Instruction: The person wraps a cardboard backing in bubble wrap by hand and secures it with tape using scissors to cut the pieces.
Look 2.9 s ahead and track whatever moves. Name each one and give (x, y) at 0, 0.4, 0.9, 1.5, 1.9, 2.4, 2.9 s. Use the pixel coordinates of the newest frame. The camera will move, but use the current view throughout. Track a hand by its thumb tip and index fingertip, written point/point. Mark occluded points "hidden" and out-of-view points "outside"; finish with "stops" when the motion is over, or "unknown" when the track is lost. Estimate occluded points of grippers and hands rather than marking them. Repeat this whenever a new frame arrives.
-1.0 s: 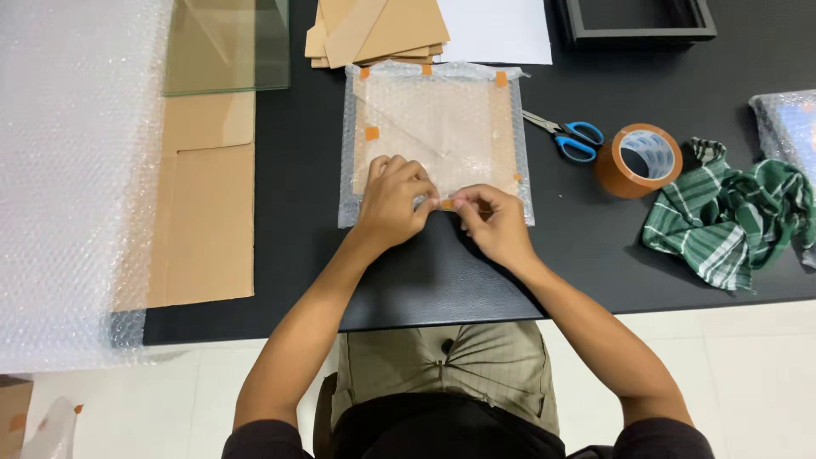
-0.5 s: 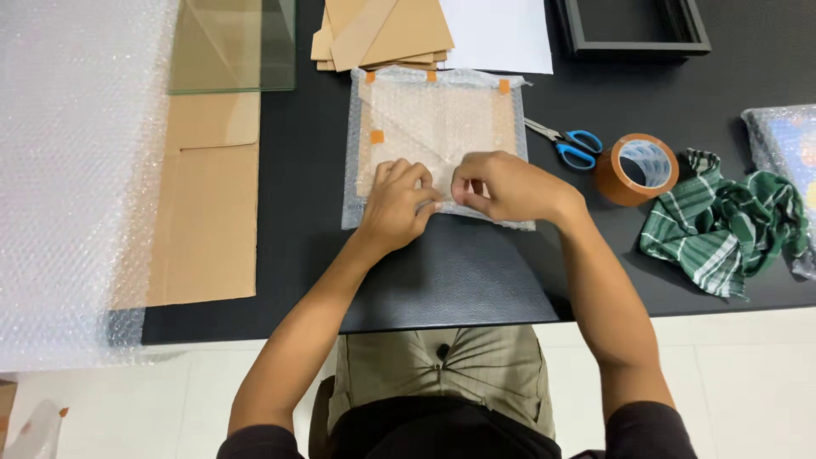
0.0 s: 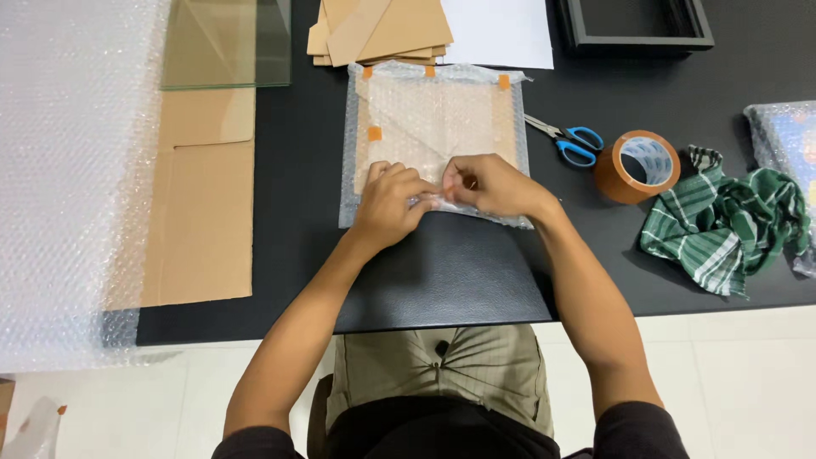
right hand: (451, 196)/(447, 192) (455, 184)/(452, 180) (448, 191)/(438, 193) (444, 197)/(424, 160) (445, 196)/(431, 162) (445, 194)/(443, 166) (464, 174)/(451, 175)

